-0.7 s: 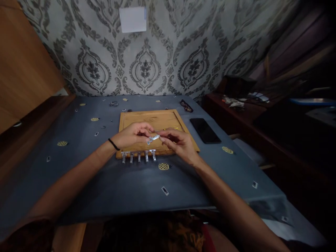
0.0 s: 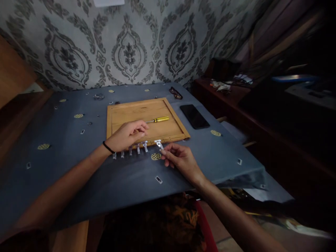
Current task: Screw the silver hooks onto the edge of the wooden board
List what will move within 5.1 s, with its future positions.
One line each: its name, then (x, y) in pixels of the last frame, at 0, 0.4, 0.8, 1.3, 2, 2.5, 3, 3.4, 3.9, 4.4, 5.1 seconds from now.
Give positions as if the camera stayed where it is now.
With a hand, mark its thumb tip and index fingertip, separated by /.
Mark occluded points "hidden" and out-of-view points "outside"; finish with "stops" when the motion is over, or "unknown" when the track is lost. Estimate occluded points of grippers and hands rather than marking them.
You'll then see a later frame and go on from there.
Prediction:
silver hook: (159, 145) (155, 145) (154, 145) (154, 145) (153, 145) (153, 145) (152, 144) (153, 144) (153, 143) (153, 143) (153, 139)
left hand: (145, 134)/(148, 131) (149, 153)/(154, 137) (152, 158)/(154, 137) (153, 157)/(154, 137) (151, 154)/(154, 136) (151, 154)/(153, 136) (154, 152)/(152, 138) (153, 149)/(152, 138) (154, 149)/(153, 135) (153, 149)/(153, 130) (152, 147)/(155, 127)
right hand: (160, 150)/(163, 156) (153, 150)/(158, 154) (151, 148)/(156, 154) (150, 148)/(155, 154) (150, 147)/(154, 153) (151, 147)/(155, 153) (150, 146)/(155, 154) (151, 145)/(155, 153) (159, 144)/(156, 145) (160, 146)/(158, 149) (162, 151)/(157, 149)

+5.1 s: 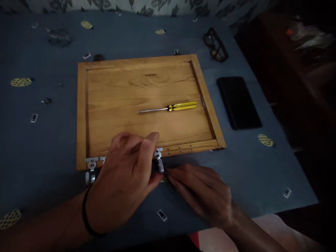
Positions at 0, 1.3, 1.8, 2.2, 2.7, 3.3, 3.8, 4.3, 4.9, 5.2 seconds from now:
left hand: (155, 166)/(169, 138) (154, 167)/(158, 143) (153, 167)/(158, 144) (154, 167)/(159, 142) (153, 166)/(159, 141) (154, 166)/(160, 144) (153, 166)/(158, 144) (156, 164)/(156, 143) stops
right hand: (172, 177)/(164, 176) (169, 170)/(155, 157) (167, 169)/(157, 159) (169, 169)/(158, 157) (176, 167)/(166, 156) (174, 167)/(163, 158) (175, 167)/(164, 157) (172, 170)/(161, 160) (172, 168)/(160, 157) (170, 168)/(160, 157)

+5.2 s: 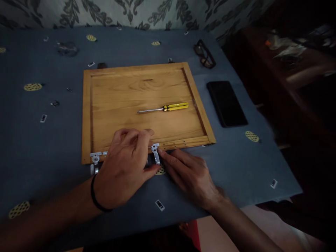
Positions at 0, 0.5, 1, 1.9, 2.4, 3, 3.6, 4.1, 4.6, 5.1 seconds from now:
silver hook: (156, 153) (156, 153) (155, 161) (154, 162) (154, 163) (153, 155) (155, 157) (155, 157) stops
small screw: (68, 89) (68, 89) (68, 89) hidden hidden (160, 146) hidden hidden (152, 149) (152, 149)
left hand: (151, 159)/(154, 136) (153, 160)/(155, 137) (159, 165)/(152, 138) (156, 166)/(148, 149) (156, 164)/(149, 139) (154, 161)/(151, 140) (155, 161)/(150, 139) (154, 161)/(150, 137) (155, 163)/(151, 138) (155, 164)/(151, 142)
right hand: (167, 160)/(157, 151) (167, 160)/(158, 153) (160, 144)/(147, 138) unknown

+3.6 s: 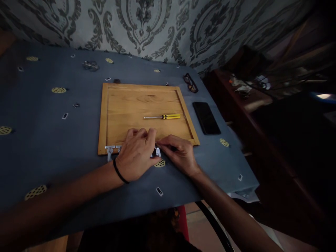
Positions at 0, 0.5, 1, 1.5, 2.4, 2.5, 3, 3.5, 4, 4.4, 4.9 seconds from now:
yellow-handled screwdriver: (164, 117) (164, 117) (164, 117) (162, 115) (187, 117) (189, 118) (181, 123) (178, 123) (177, 127) (176, 129) (175, 130)
right hand: (158, 144)/(156, 146) (159, 147)/(153, 147) (172, 135)/(169, 130) (172, 121)/(171, 118) (201, 110)/(199, 106) (205, 110)/(200, 110) (194, 116)/(192, 119) (189, 119)/(189, 120) (181, 130)/(179, 118) (179, 134)/(176, 127) (173, 138)/(178, 128)

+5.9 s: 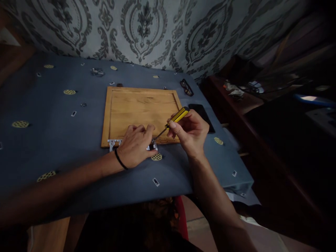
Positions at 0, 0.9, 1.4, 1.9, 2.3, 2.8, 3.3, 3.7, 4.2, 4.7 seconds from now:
right hand: (165, 124)/(176, 122) (161, 127)/(171, 123) (162, 128)/(168, 123) (173, 117)/(179, 111) (165, 122)/(171, 113) (165, 125)/(167, 120) (172, 121)/(173, 114) (166, 123)/(169, 118) stops

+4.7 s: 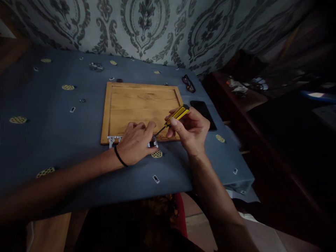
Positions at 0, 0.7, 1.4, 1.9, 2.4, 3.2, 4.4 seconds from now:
right hand: (167, 119)/(170, 116) (161, 128)/(175, 122) (164, 122)/(179, 119) (164, 125)/(167, 122) (173, 115)/(179, 117) (168, 118)/(169, 116) (163, 121)/(169, 115)

